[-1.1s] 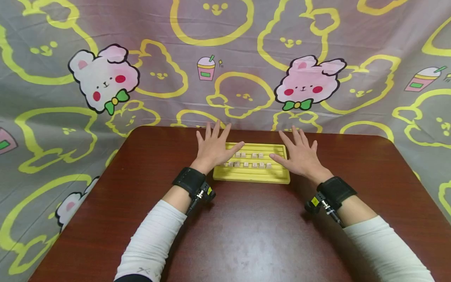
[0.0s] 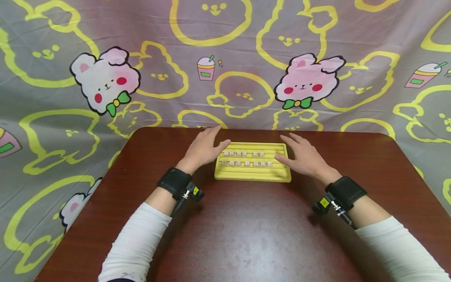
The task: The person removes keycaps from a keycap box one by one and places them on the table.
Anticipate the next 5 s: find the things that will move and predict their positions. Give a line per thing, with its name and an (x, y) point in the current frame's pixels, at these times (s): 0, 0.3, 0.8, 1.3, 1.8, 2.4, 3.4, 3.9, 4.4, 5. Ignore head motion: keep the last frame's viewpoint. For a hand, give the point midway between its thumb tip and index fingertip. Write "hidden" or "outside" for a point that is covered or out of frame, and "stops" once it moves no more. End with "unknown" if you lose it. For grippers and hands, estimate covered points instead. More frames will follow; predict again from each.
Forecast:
yellow keycap tray: (253, 162) (253, 162) (253, 162) (253, 162) (247, 161) (241, 160) stops
pale pink keycap: (261, 155) (261, 155) (261, 155) (261, 155) (261, 155) (261, 155) (261, 155) (261, 155) (261, 155) (238, 142)
left hand: (216, 134) (206, 141) (208, 151) (209, 156) (205, 156) (200, 155) stops
right hand: (267, 146) (270, 152) (275, 159) (275, 163) (270, 164) (265, 163) (258, 153) (243, 154) (237, 152) (236, 152)

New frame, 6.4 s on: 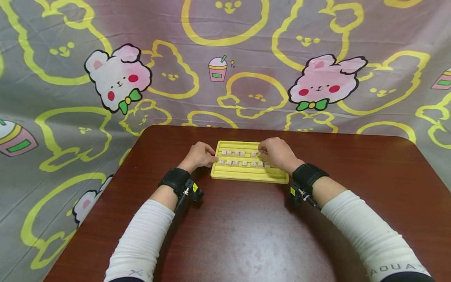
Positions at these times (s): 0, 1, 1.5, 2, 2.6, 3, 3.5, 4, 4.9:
pale pink keycap: (259, 154) (281, 147) (286, 148) (289, 150) (291, 152) stops
right hand: (248, 153) (266, 147) (273, 147) (277, 148) stops

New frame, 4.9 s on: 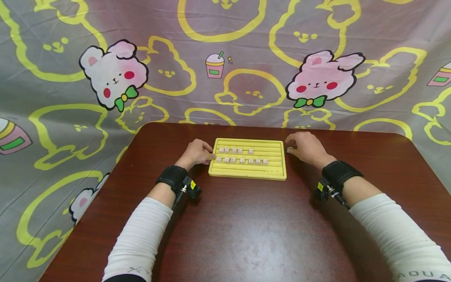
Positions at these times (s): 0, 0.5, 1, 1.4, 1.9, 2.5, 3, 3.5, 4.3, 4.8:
pale pink keycap: (251, 151) (251, 151) (251, 151) (251, 151) (251, 151) (251, 152) (251, 151) (251, 151) (262, 146) (275, 146)
right hand: (275, 147) (257, 147) (243, 149) (238, 150) (239, 151) (240, 154) (239, 153) (240, 152) (249, 147) (262, 145)

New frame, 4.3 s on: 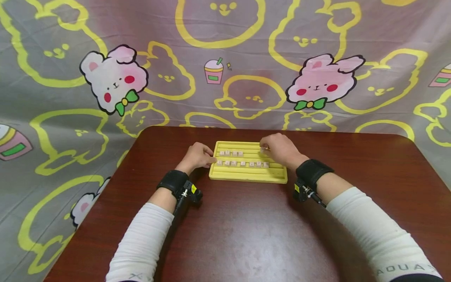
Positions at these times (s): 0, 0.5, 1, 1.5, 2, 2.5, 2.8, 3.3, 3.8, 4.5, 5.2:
pale pink keycap: (263, 149) (276, 149) (289, 151) (291, 155) (292, 157) stops
right hand: (250, 149) (262, 148) (276, 150) (277, 154) (279, 156) (277, 157) (277, 157) (277, 157) (280, 156) (270, 150) (246, 149)

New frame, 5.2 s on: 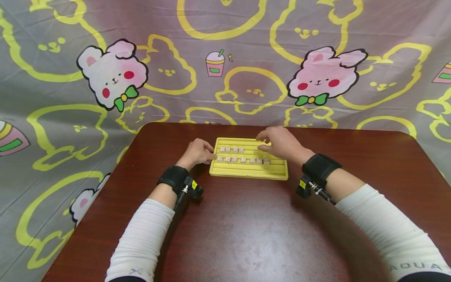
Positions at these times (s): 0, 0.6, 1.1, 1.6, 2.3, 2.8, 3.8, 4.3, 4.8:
pale pink keycap: (241, 150) (241, 150) (241, 150) (241, 151) (240, 150) (241, 150) (251, 149) (263, 152) (273, 157)
right hand: (247, 146) (231, 148) (227, 148) (228, 149) (228, 152) (229, 151) (238, 150) (250, 153) (260, 156)

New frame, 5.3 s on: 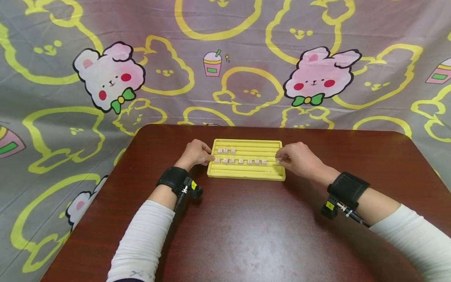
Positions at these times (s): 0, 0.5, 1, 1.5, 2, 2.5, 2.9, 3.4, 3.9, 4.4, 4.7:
pale pink keycap: (278, 161) (288, 164) stops
right hand: (265, 160) (274, 163) (277, 165) (278, 164) (279, 163) (278, 162) (278, 163) (277, 162) (278, 161) (279, 159) (274, 159)

